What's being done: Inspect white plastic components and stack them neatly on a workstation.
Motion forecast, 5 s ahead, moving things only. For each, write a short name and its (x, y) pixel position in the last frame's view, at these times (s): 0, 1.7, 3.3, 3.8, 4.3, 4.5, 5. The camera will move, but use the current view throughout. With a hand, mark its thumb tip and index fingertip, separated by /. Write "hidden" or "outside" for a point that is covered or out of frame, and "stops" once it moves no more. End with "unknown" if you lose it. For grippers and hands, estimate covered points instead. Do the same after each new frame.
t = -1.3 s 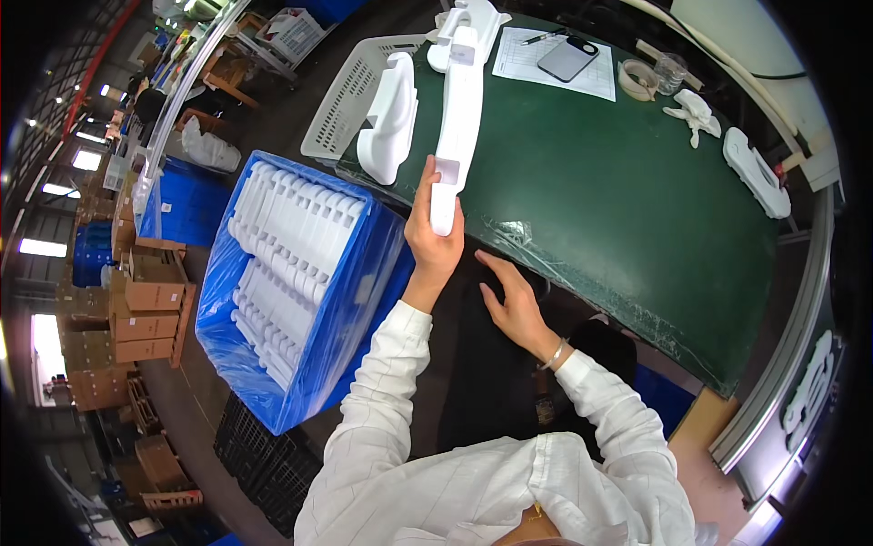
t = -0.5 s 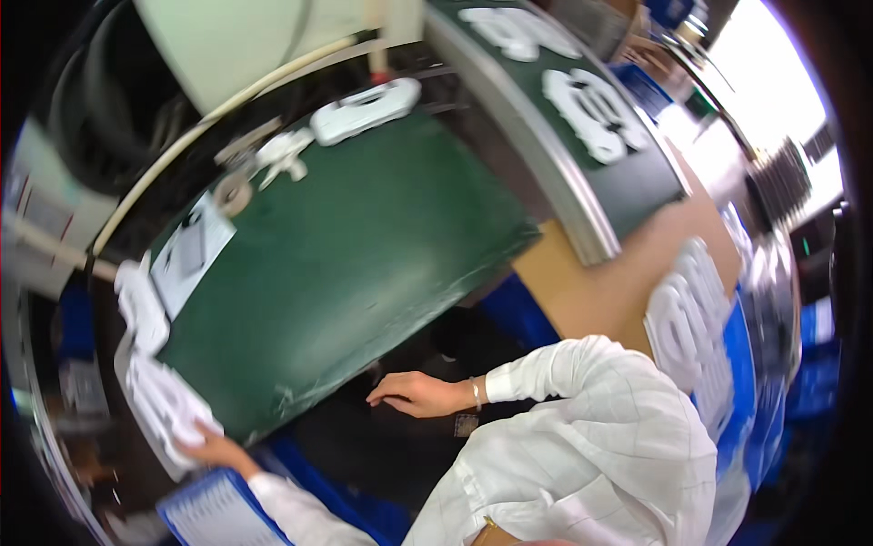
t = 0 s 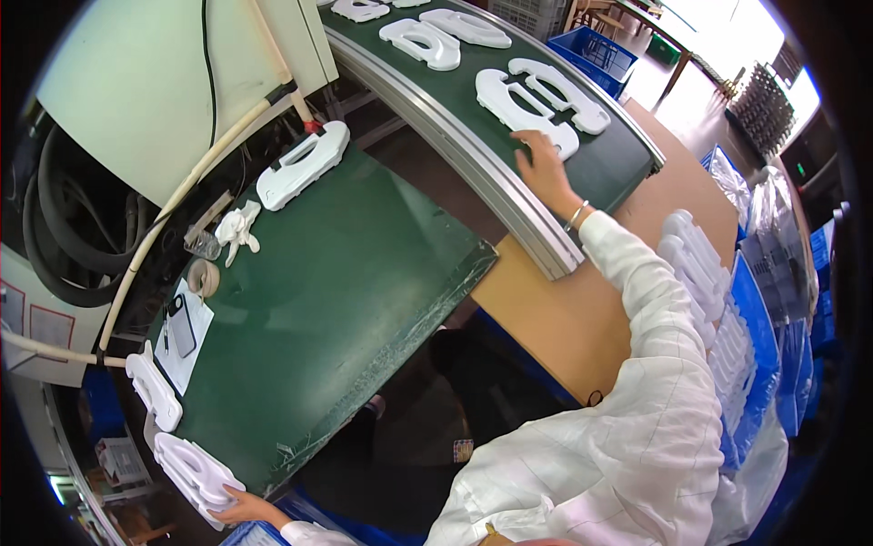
pair of white plastic handle halves: (540, 105) (337, 89) (287, 377) stops
ribbed white plastic handle half: hidden hidden hidden hidden hidden (314, 357) (390, 502)
smooth white plastic handle half: hidden hidden hidden hidden hidden (278, 303) (379, 483)
left hand: (219, 486)/(207, 509) (420, 318)/(402, 300) (426, 397)/(422, 389) (419, 396)/(417, 390) (404, 406)/(399, 400) (357, 432)/(333, 421) (376, 509)/(368, 494)
right hand: (519, 154)/(516, 136) (378, 137)/(356, 97) unknown

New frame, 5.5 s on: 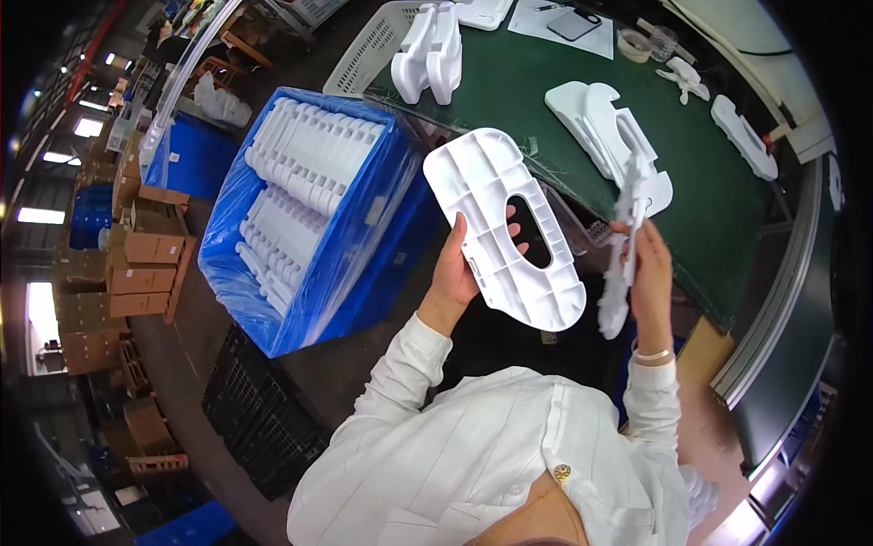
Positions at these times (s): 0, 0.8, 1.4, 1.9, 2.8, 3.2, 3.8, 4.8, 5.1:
ribbed white plastic handle half: (502, 229) (490, 256) (497, 271) (495, 274) (500, 275) stops
smooth white plastic handle half: (625, 246) (522, 246) (525, 257) (523, 260) (525, 264) (528, 262) stops
left hand: (454, 213)/(497, 205) (499, 259)/(501, 242) (504, 263)/(513, 250) (503, 266)/(512, 252) (509, 270)/(512, 254) (515, 267)/(513, 250) stops
right hand: (637, 227)/(621, 215) (508, 269)/(504, 240) (540, 292)/(549, 258) (525, 317)/(532, 268) (522, 317)/(531, 275) (522, 315)/(533, 275) (525, 317)/(540, 292) (528, 317)/(540, 301) (527, 316)/(538, 300)

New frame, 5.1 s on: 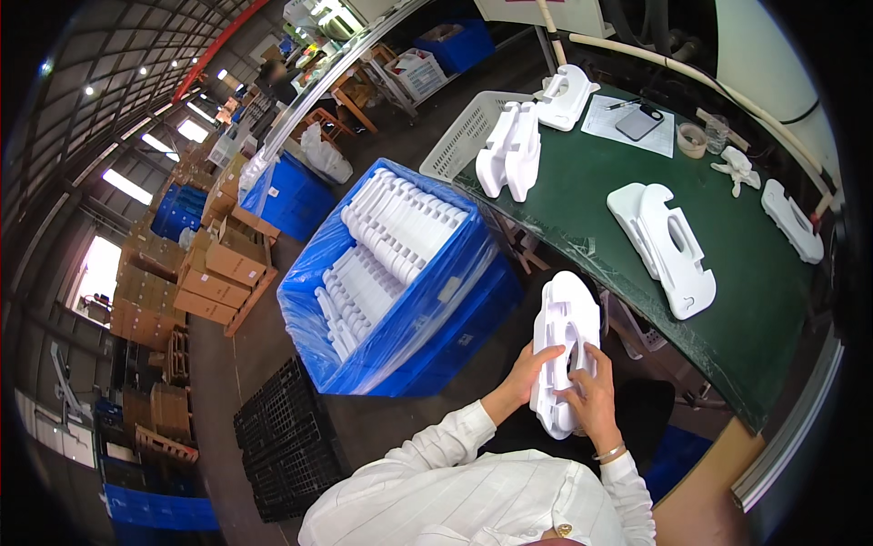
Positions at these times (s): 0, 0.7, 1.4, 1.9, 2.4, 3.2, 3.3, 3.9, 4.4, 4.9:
ribbed white plastic handle half: (548, 355) (562, 328) (560, 379) (563, 354) (583, 355) (570, 344) (565, 340) (570, 362) stops
smooth white plastic handle half: (574, 349) (602, 319) (566, 310) (580, 336) (590, 370) (630, 363) (620, 333) (597, 353) stops
right hand: (561, 395)/(574, 382) (597, 363)/(602, 347) (595, 386)/(596, 377) (617, 378)/(608, 358) (618, 341)/(614, 318) (638, 361)/(662, 320) (606, 365)/(643, 308) (584, 372)/(622, 327) (584, 368)/(620, 325) (578, 374)/(615, 330)

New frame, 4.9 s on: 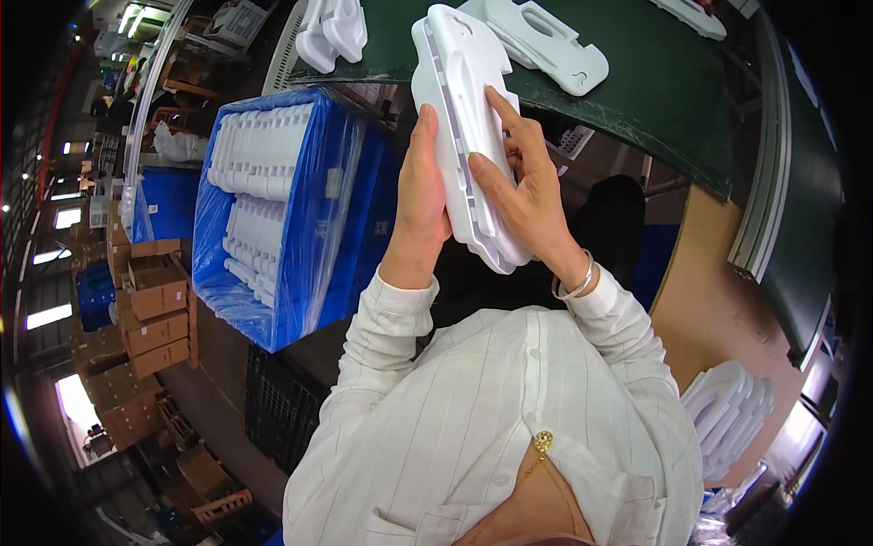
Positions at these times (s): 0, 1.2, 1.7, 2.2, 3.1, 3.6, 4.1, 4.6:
ribbed white plastic handle half: (450, 150) (448, 152) (453, 154) (464, 134) (465, 78) (493, 90) (492, 104) (475, 149)
smooth white plastic handle half: (477, 132) (474, 136) (480, 146) (484, 118) (475, 72) (505, 78) (503, 88) (485, 129)
left hand: (418, 106)/(462, 95) (413, 103)/(461, 95) (419, 108)/(463, 99) (483, 130)/(484, 117) (459, 109)/(442, 86) (431, 116)/(421, 88) (384, 116)/(381, 87) (317, 120)/(354, 96)
right hand: (473, 162)/(490, 97) (470, 168)/(487, 102) (470, 180)/(483, 111) (488, 148)/(480, 113) (528, 150)/(518, 129) (547, 152)/(560, 123) (540, 169)/(570, 128) (522, 194)/(547, 154)

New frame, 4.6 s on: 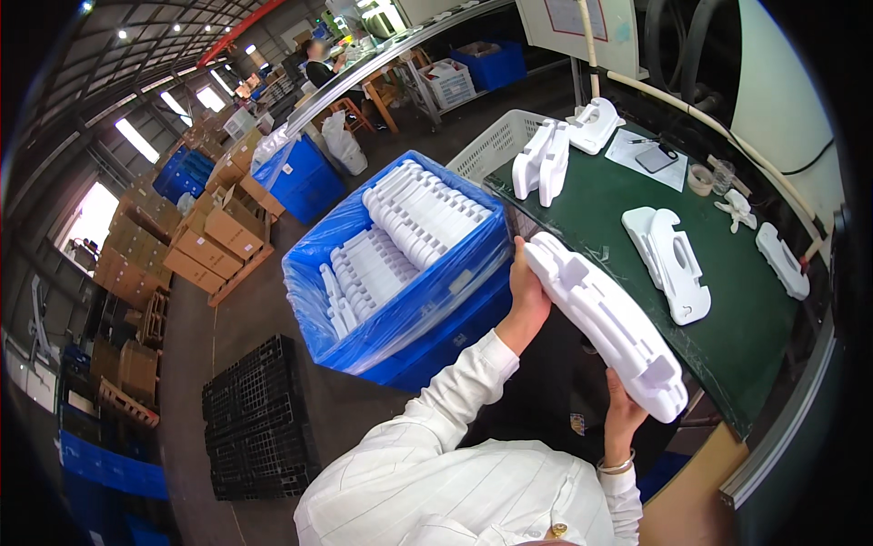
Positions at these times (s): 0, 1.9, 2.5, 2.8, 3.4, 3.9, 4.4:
ribbed white plastic handle half: (600, 328) (595, 327) (600, 335) (610, 331) (612, 321) (616, 333) (617, 312)
smooth white plastic handle half: (614, 318) (606, 320) (614, 329) (622, 323) (623, 311) (628, 325) (628, 301)
left hand: (514, 238)/(546, 240) (527, 207)/(572, 231) (590, 286)/(597, 282) (604, 260)/(597, 276) (604, 245)/(605, 261) (638, 309)/(630, 307) (636, 335)/(642, 298)
right hand: (609, 375)/(639, 355) (615, 364)/(629, 343) (613, 366)/(634, 345) (620, 361)/(635, 343) (607, 362)/(622, 350) (610, 365)/(628, 354) (614, 352)/(632, 333)

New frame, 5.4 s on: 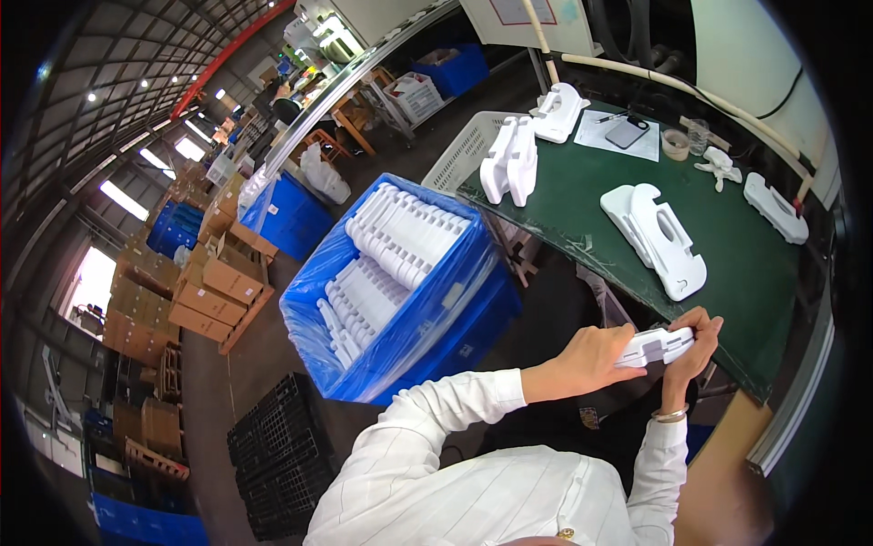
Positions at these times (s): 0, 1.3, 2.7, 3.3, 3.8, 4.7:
ribbed white plastic handle half: (641, 352) (610, 335) (608, 330) (594, 312) (630, 327) (658, 339)
smooth white plastic handle half: (641, 340) (622, 336) (617, 323) (603, 303) (638, 316) (665, 326)
left hand: (637, 372)/(621, 343) (592, 269)/(628, 319) (632, 290)/(610, 290) (551, 226)/(570, 254) (635, 325)/(621, 285) (615, 284)/(604, 283)
right hand: (719, 317)/(678, 332) (686, 276)/(677, 261) (611, 346)/(633, 326) (614, 345)/(637, 318) (624, 322)/(652, 305) (751, 349)/(724, 345)

